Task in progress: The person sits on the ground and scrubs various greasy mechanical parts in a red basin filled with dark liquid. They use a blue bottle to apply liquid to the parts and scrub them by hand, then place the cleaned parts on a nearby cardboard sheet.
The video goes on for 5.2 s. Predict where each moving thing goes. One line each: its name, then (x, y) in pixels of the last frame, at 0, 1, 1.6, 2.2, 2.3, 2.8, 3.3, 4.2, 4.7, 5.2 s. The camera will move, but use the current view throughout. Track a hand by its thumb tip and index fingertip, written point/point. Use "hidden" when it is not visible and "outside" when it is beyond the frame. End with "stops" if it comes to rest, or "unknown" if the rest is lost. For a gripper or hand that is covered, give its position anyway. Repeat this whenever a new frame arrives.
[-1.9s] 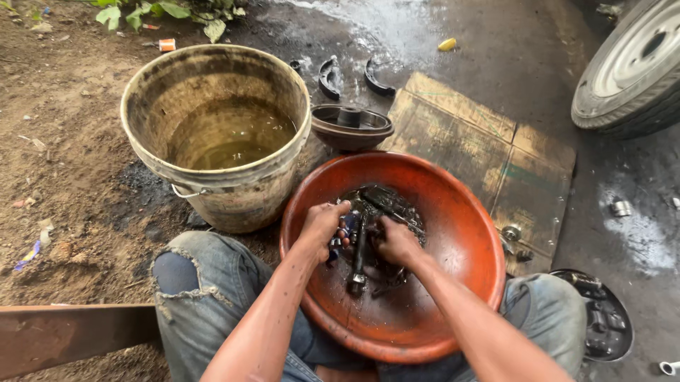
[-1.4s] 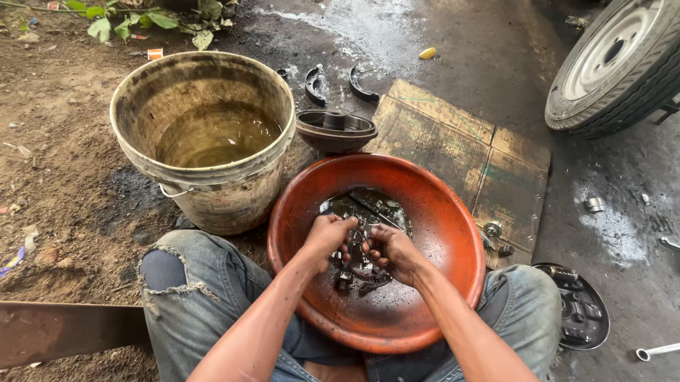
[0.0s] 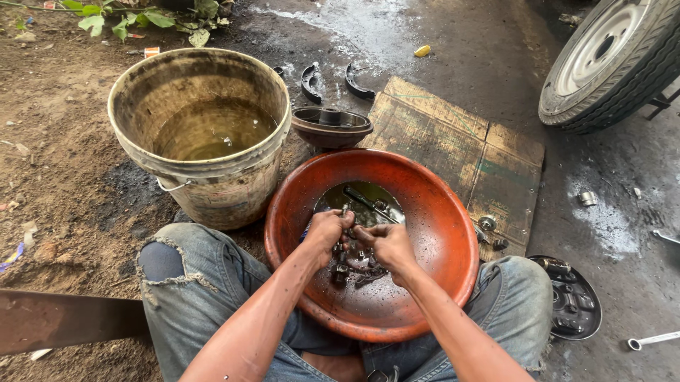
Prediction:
blue plastic bottle: (306, 232) hidden hidden hidden hidden hidden hidden (327, 220) (349, 209) (308, 101)
bunch of greasy metal brake parts: (344, 226) (338, 232) (339, 213) (343, 226) (338, 227) (330, 226) (336, 226) (299, 208) (326, 225) (324, 227)
left hand: (352, 212)/(356, 219) (348, 210)/(350, 216) (350, 218)/(351, 207) (344, 197)/(360, 214) (341, 199)/(352, 215) (341, 201)/(344, 215) (329, 199)/(348, 217) (289, 180)/(308, 193) (315, 197)/(335, 208) (313, 197)/(328, 209)
right hand: (359, 233)/(357, 238) (378, 240)/(372, 220) (379, 242)/(374, 217) (389, 239)/(381, 224) (389, 236)/(378, 223) (382, 231)/(376, 215) (377, 207)/(360, 218) (337, 237)/(322, 204) (367, 211)/(348, 192) (297, 128)/(320, 80)

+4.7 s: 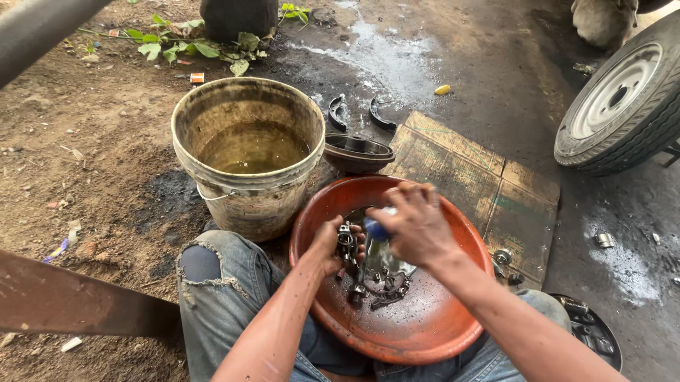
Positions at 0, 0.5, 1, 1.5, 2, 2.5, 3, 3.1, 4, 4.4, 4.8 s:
blue plastic bottle: (376, 228) (356, 130) (269, 171) (264, 170) (316, 124) (407, 270) (383, 247) (397, 265) (344, 254) stops
bunch of greasy metal brake parts: (347, 243) (344, 245) (341, 244) (338, 242) (337, 238) (356, 256) (360, 254) (363, 247) (359, 216) (375, 224) (393, 200)
left hand: (339, 216)/(357, 228) (336, 216)/(350, 228) (340, 210)/(350, 225) (335, 206)/(347, 226) (331, 210)/(348, 223) (356, 228)/(362, 244) (365, 234)/(373, 237) (362, 222)/(369, 234) (364, 201)/(363, 214) (377, 207)/(379, 216) (391, 188)/(394, 193)
right hand: (391, 232)/(374, 213) (335, 151)/(359, 110) (276, 175)/(265, 162) (271, 169)/(267, 159) (335, 130)/(333, 124) (390, 252)/(401, 248) (381, 264)/(397, 249) (378, 262)/(395, 248) (356, 273)/(362, 261) (409, 256)/(404, 249) (410, 246)/(414, 226)

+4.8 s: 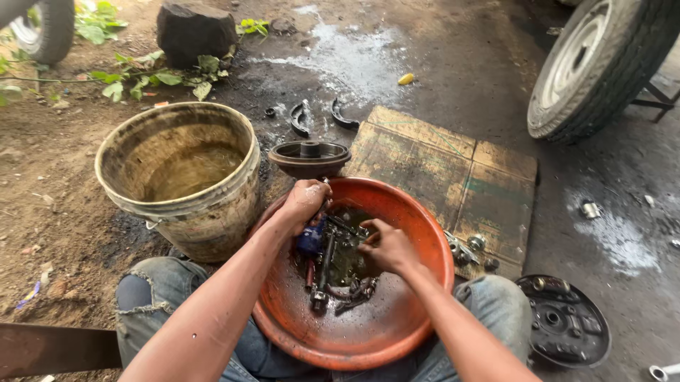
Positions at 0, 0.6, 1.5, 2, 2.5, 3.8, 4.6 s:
bunch of greasy metal brake parts: (321, 204) (296, 207) (409, 196) (449, 209) (445, 223) (459, 245) (459, 245)
left hand: (326, 191)/(332, 196) (304, 193)/(308, 199) (410, 180)/(413, 182) (459, 218)/(449, 221) (452, 207)/(443, 211) (320, 276)/(329, 252) (330, 245)/(330, 234)
right hand: (359, 246)/(364, 225) (302, 261)/(285, 250) (469, 198)/(473, 194) (480, 206)/(482, 202) (473, 213)/(476, 211) (384, 279)/(380, 277) (393, 292)/(399, 287)

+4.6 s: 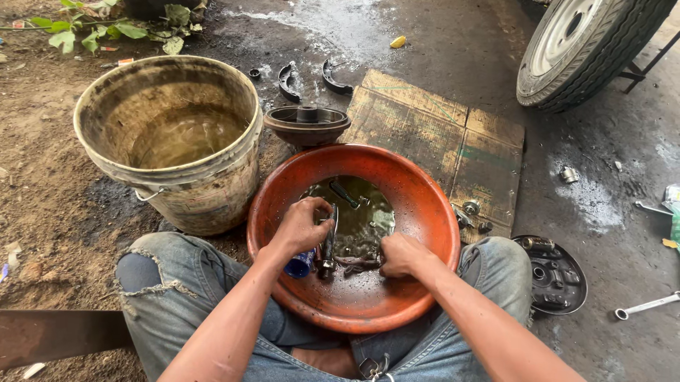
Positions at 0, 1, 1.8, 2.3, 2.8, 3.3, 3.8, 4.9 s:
left hand: (331, 222)/(329, 211) (319, 211)/(333, 210) (313, 209)/(327, 208) (309, 202)/(324, 202) (307, 197)/(319, 203) (316, 206)/(332, 213) (312, 205)/(326, 207) (313, 194)/(321, 203)
right hand: (391, 268)/(396, 264) (382, 267)/(387, 258) (350, 259)/(349, 250) (333, 256)/(344, 239) (344, 245)/(347, 236) (342, 202)/(334, 205) (357, 247)/(356, 235) (377, 246)/(368, 240)

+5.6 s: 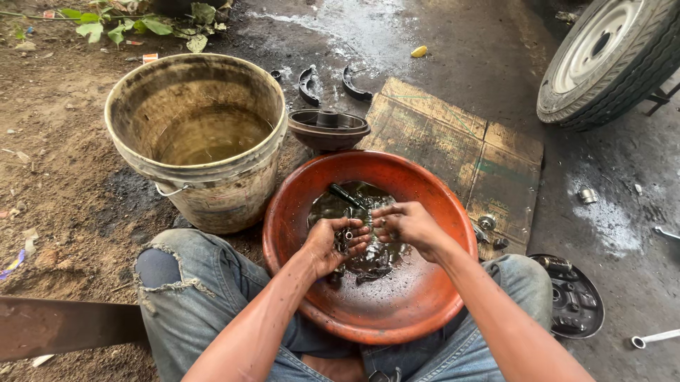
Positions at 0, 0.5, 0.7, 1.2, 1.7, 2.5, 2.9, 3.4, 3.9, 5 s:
handful of small nuts and washers: (345, 238) (334, 216) (315, 213) (318, 218) (322, 219) (319, 217) (319, 223) (322, 225) (323, 227) (351, 247)
left hand: (344, 218)/(359, 223) (329, 189)/(343, 198) (309, 191)/(323, 197) (318, 192)/(327, 201) (323, 193)/(331, 203) (320, 191)/(328, 200) (322, 196)/(330, 206) (325, 198)/(332, 208) (328, 200)/(335, 211) (345, 222)/(361, 230)
right hand: (383, 226)/(373, 218) (386, 241)/(378, 223) (380, 219)/(365, 199) (385, 227)/(370, 212) (389, 246)/(372, 224) (351, 223)/(350, 214) (359, 235)/(364, 219) (392, 257)/(391, 252) (412, 272)/(410, 270) (365, 231)/(353, 234)

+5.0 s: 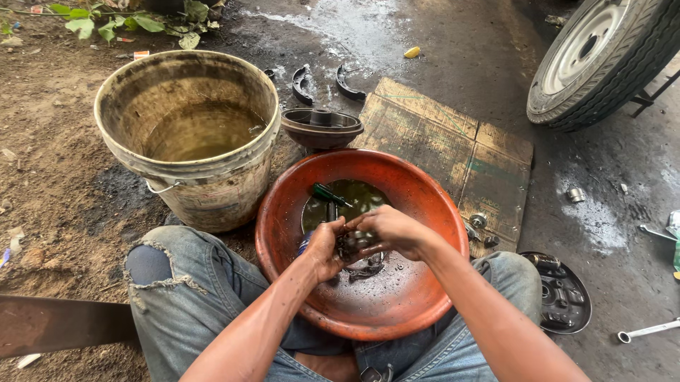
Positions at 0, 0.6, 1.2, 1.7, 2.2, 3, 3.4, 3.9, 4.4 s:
handful of small nuts and washers: (346, 244) (333, 236) (337, 236) (329, 227) (309, 210) (312, 217) (322, 228) (333, 233) (308, 212)
green-handled screwdriver: (330, 195) (330, 195) (330, 195) (330, 195) (327, 172) (358, 187) stops
left hand: (341, 219)/(357, 227) (336, 215)/(345, 219) (335, 212)/(351, 216) (326, 201)/(340, 209) (300, 186)/(316, 194) (307, 189)/(319, 199) (319, 199)/(331, 209) (333, 210)/(344, 218) (303, 189)/(311, 194)
right hand: (361, 228)/(348, 231) (404, 262)/(405, 256) (389, 242)/(389, 246) (372, 247)/(357, 228) (338, 222)/(328, 201) (390, 247)/(388, 250) (388, 232)/(378, 225) (384, 232)/(374, 217) (354, 239)/(343, 220)

